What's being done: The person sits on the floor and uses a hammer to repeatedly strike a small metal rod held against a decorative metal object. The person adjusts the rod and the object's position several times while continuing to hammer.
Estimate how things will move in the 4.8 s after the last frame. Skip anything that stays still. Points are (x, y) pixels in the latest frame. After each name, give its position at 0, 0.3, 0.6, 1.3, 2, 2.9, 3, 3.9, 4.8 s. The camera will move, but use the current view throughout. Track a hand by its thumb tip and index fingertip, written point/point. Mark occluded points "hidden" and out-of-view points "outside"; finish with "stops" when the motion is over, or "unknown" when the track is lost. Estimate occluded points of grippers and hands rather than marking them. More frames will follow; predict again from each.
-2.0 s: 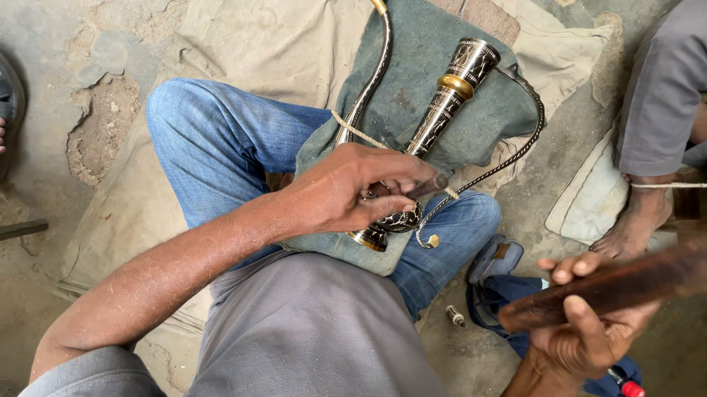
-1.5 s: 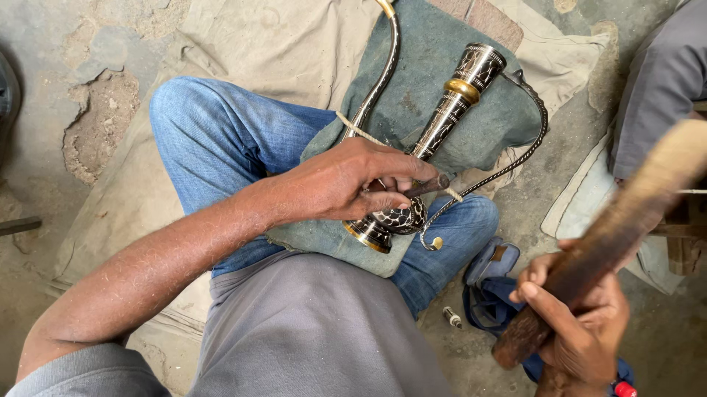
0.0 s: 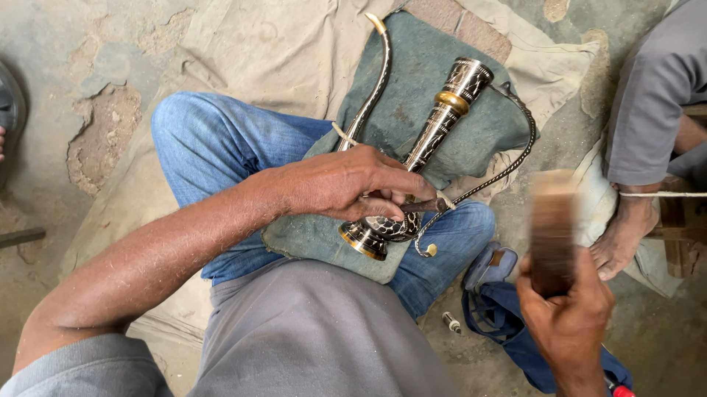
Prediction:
wooden mallet stick: (552, 234) (515, 238) (545, 234) (507, 239) (591, 230) (564, 196) (620, 187) (534, 204) (523, 230)
small metal chisel rod: (422, 206) (424, 208) (425, 209) (424, 209) (428, 207) (426, 187) (426, 186) (425, 191) (409, 211)
left hand: (404, 225)/(430, 201) (405, 225)/(432, 202) (404, 226)/(433, 203) (407, 223)/(439, 201) (406, 223)/(438, 202) (411, 208)/(434, 175) (411, 207)/(434, 172) (412, 214)/(438, 181) (398, 227)/(420, 199)
right hand: (522, 266)/(539, 243) (524, 268)/(539, 245) (521, 264)/(538, 241) (528, 264)/(548, 244) (528, 262)/(548, 239) (556, 241)/(574, 223) (557, 234)/(582, 213) (540, 246)/(554, 215) (544, 272)/(558, 247)

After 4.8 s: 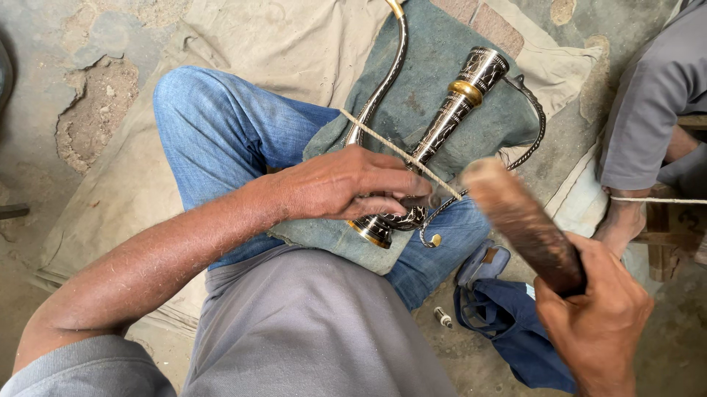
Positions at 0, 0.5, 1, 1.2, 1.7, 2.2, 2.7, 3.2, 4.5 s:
wooden mallet stick: (526, 226) (627, 238) (631, 238) (622, 235) (509, 232) (553, 225) (620, 230) (500, 227) (597, 195)
small metal chisel rod: (418, 201) (423, 200) (426, 201) (427, 201) (430, 203) (406, 184) (407, 200) (411, 200) (406, 179)
left hand: (406, 216)/(429, 189) (406, 217)/(433, 190) (410, 217)/(438, 192) (410, 219)/(439, 194) (417, 219)/(447, 194) (398, 212)/(414, 183) (394, 215)/(421, 191) (398, 215)/(425, 192) (397, 199)/(412, 161)
right hand: (545, 268)/(560, 243) (548, 263)/(576, 245) (546, 257)/(565, 245) (536, 260)/(560, 239) (539, 267)/(555, 247) (527, 260)/(548, 249) (544, 259)/(572, 238) (534, 261)/(552, 233) (550, 237)/(575, 223)

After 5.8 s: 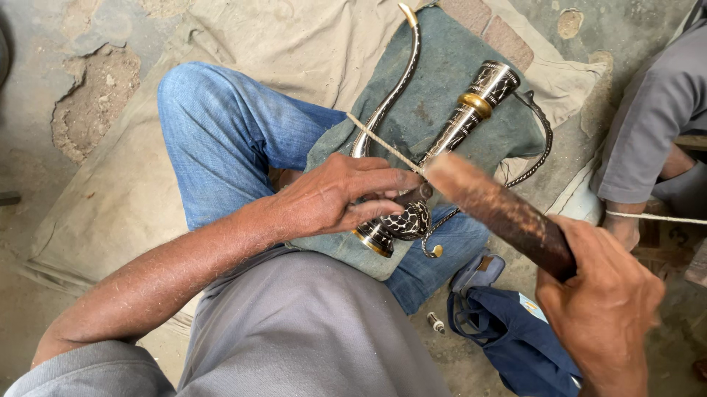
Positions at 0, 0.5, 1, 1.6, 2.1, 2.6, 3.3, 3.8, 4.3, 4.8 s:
wooden mallet stick: (503, 215) (516, 211) (500, 222) (542, 215) (495, 226) (443, 240) (558, 277) (602, 274) (557, 249) (546, 246)
small metal chisel rod: (413, 194) (414, 196) (413, 198) (416, 199) (387, 189) (269, 115) (429, 213) (438, 226) (445, 213) (444, 218)
left hand: (401, 216)/(421, 181) (400, 216)/(422, 182) (401, 215)/(423, 186) (401, 218)/(427, 187) (380, 194)/(394, 177) (261, 141)/(270, 120) (416, 231)/(443, 204) (422, 240)/(452, 219) (426, 230)/(457, 201) (424, 234)/(457, 210)
right hand: (544, 248)/(561, 221) (542, 249)/(566, 219) (550, 253)/(577, 236) (545, 259)/(569, 230) (525, 282)/(540, 246) (438, 278)/(454, 261) (476, 286)/(506, 277) (534, 284)/(555, 264) (529, 279)/(551, 262) (519, 293)/(535, 264)

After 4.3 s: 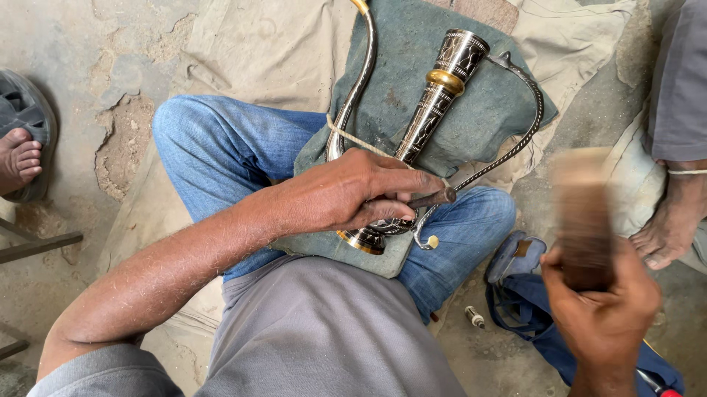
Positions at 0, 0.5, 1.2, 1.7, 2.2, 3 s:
wooden mallet stick: (584, 221) (576, 218) (618, 224) (603, 227) (638, 245) (533, 233)
left hand: (414, 219)/(445, 183) (414, 223)/(447, 193) stops
right hand: (555, 258)/(579, 237) (550, 275)/(565, 240) (558, 267)/(577, 251) (557, 265)/(569, 246) (562, 267)/(577, 240) (560, 264)/(577, 238)

